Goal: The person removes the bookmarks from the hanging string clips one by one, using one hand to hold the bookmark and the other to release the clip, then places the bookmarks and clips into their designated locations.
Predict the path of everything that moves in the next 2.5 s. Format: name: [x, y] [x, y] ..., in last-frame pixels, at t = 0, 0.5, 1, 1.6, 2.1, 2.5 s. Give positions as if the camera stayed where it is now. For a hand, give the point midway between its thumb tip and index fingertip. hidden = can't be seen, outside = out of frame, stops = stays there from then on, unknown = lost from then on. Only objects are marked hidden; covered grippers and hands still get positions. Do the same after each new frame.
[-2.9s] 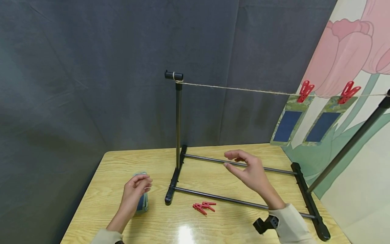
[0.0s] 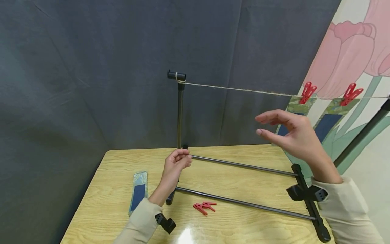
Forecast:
left hand: [195, 154] [200, 152] [206, 149] [213, 148] [220, 145] [226, 144]
right hand: [264, 128] [271, 120] [276, 114] [281, 108] [286, 102] [290, 99]

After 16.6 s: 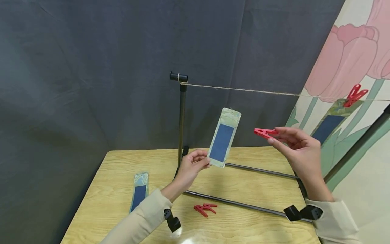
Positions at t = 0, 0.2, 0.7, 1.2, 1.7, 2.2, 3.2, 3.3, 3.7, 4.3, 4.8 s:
green bookmark with blue panel: [223, 138] [221, 139] [213, 143] [207, 147] [203, 148] [198, 151] [183, 158] [181, 159] [178, 162] [174, 168] [170, 170]
red clothespin: [266, 133] [262, 136] [260, 143] [258, 149] [254, 154] [248, 158] [237, 171] [236, 173] [231, 177] [226, 180] [222, 182]
left hand: [214, 157] [211, 159] [204, 162] [199, 166] [195, 168] [191, 172] [178, 179] [176, 179] [173, 182] [170, 188] [167, 191]
right hand: [278, 135] [276, 139] [271, 146] [270, 153] [266, 157] [261, 161] [248, 174] [247, 175] [242, 179] [237, 182] [233, 185]

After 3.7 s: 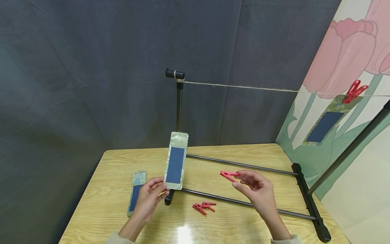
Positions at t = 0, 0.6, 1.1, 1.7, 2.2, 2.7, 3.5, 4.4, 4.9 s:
green bookmark with blue panel: [176, 161] [172, 167] [168, 169] [162, 173] [159, 174] [154, 175] [144, 180] [139, 183] [138, 186]
red clothespin: [230, 176] [224, 179] [220, 181] [218, 185] [216, 187] [214, 189] [213, 194] [213, 199] [213, 202]
left hand: [171, 182] [168, 187] [165, 191] [160, 194] [156, 195] [151, 195] [143, 199] [137, 202] [136, 204]
right hand: [241, 178] [235, 181] [231, 183] [228, 187] [226, 189] [223, 191] [222, 195] [222, 199] [221, 202]

